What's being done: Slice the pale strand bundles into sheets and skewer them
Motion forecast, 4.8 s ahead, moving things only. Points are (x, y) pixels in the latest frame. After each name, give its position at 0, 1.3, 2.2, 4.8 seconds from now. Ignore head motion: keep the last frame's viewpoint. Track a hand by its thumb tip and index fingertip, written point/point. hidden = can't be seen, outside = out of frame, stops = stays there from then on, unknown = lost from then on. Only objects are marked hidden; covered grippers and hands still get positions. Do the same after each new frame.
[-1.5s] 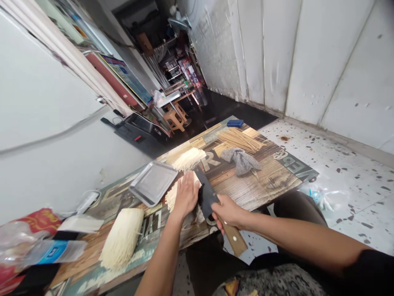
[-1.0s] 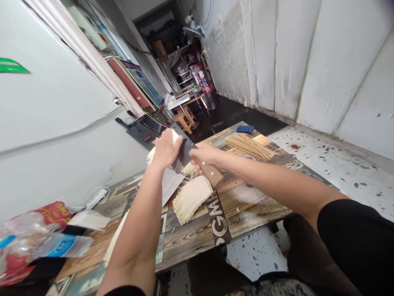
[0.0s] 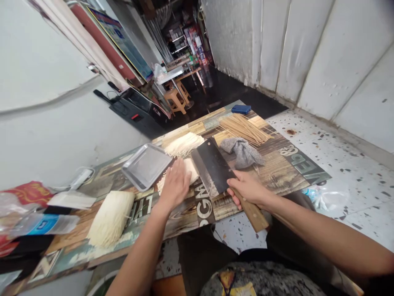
cleaver with wooden handle: (217, 170) (216, 170) (216, 170) (195, 136)
right hand: (227, 185)/(230, 184) (227, 185)/(229, 187) (228, 186)/(230, 188) (197, 139)/(197, 139)

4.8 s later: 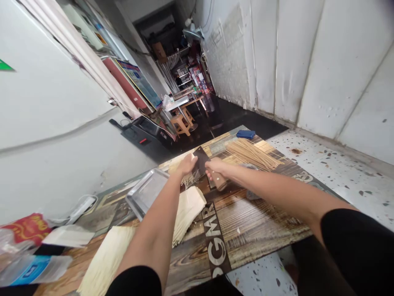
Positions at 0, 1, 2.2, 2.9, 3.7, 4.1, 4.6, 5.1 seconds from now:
cleaver with wooden handle: (203, 164) (248, 211) (244, 213) (240, 206) (217, 199) (217, 222) (190, 162) (217, 159)
pale strand bundle: (187, 210) (195, 217) (191, 215) stops
thin sheet of pale strands: hidden hidden hidden hidden hidden (189, 213) (170, 160) (193, 165)
left hand: (198, 156)/(195, 157) (211, 222)/(210, 188) unknown
right hand: (206, 166)/(206, 167) (261, 230)/(267, 234) (257, 237)/(263, 242) (251, 232)/(255, 235) (228, 228)/(232, 232) (215, 231)/(215, 234) (185, 167)/(187, 169) (221, 164)/(221, 164)

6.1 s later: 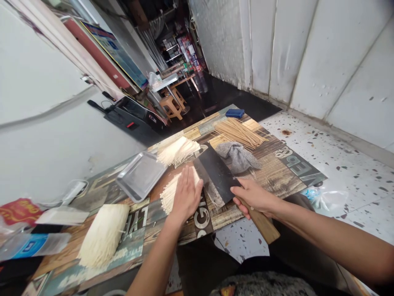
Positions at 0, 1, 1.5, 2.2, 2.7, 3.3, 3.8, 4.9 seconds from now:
cleaver with wooden handle: (219, 178) (211, 174) (197, 174) (174, 153) (197, 139) (219, 175) (215, 174) (208, 171)
thin sheet of pale strands: hidden hidden (176, 188) (147, 152) hidden hidden hidden hidden
left hand: (200, 181)/(192, 168) (199, 179)/(191, 168) (199, 179)/(190, 168) (172, 139)/(162, 130) unknown
right hand: (231, 190)/(234, 191) (218, 190)/(220, 190) (207, 197)/(208, 198) (177, 161)/(177, 162) (200, 142)/(200, 143) (231, 187)/(234, 185) (229, 186)/(231, 185) (221, 190)/(221, 189)

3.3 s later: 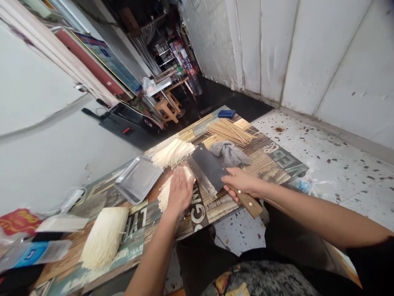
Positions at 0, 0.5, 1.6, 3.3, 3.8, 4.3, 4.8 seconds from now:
cleaver with wooden handle: (211, 172) (208, 172) (202, 169) (172, 137) (211, 159) (219, 176) (215, 179)
left hand: (192, 178)/(182, 168) (192, 179)/(184, 168) (191, 178)/(184, 168) (173, 134)/(172, 137) (187, 163)/(177, 150) (194, 190)/(191, 163) (195, 183)/(190, 169)
right hand: (224, 182)/(225, 180) (222, 182)/(223, 180) (214, 186)/(214, 185) (172, 141)/(172, 145) (224, 167)/(227, 169) (228, 191)/(231, 192) (223, 192)/(225, 195)

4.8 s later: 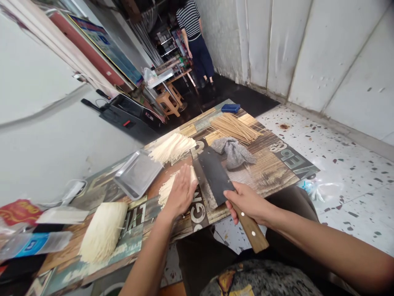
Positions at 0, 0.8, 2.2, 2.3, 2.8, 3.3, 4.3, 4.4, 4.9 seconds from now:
cleaver with wooden handle: (217, 178) (217, 179) (208, 178) (210, 183) (195, 175) (192, 187) (178, 139) (184, 138) (217, 173)
thin sheet of pale strands: hidden hidden hidden hidden (174, 184) (171, 184) (164, 144) (169, 146) hidden
left hand: (196, 181)/(191, 166) (196, 181)/(191, 165) (195, 180)/(190, 166) (195, 180)/(191, 167) (193, 178)/(188, 165) (192, 178)/(184, 162) (177, 130)/(176, 132) (179, 131)/(177, 132) (187, 168)/(178, 156)
right hand: (226, 193)/(228, 196) (225, 194)/(227, 196) (216, 196)/(218, 197) (215, 197)/(216, 199) (202, 197)/(202, 198) (196, 200)/(194, 203) (179, 139)/(181, 143) (192, 139)/(193, 139) (228, 184)/(233, 187)

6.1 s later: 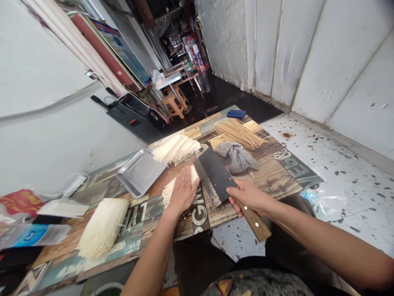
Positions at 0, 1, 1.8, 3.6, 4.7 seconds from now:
cleaver with wooden handle: (217, 176) (211, 171) (200, 171) hidden (233, 186)
pale strand bundle: (179, 187) (179, 187) (179, 187) (179, 187) (190, 187)
thin sheet of pale strands: hidden hidden (177, 184) (172, 143) hidden
left hand: (197, 180)/(190, 168) (197, 178)/(192, 168) (196, 177)/(189, 167) (178, 133)/(171, 130) (203, 190)/(201, 168)
right hand: (228, 190)/(230, 191) (222, 188)/(224, 187) (210, 190)/(211, 190) unknown

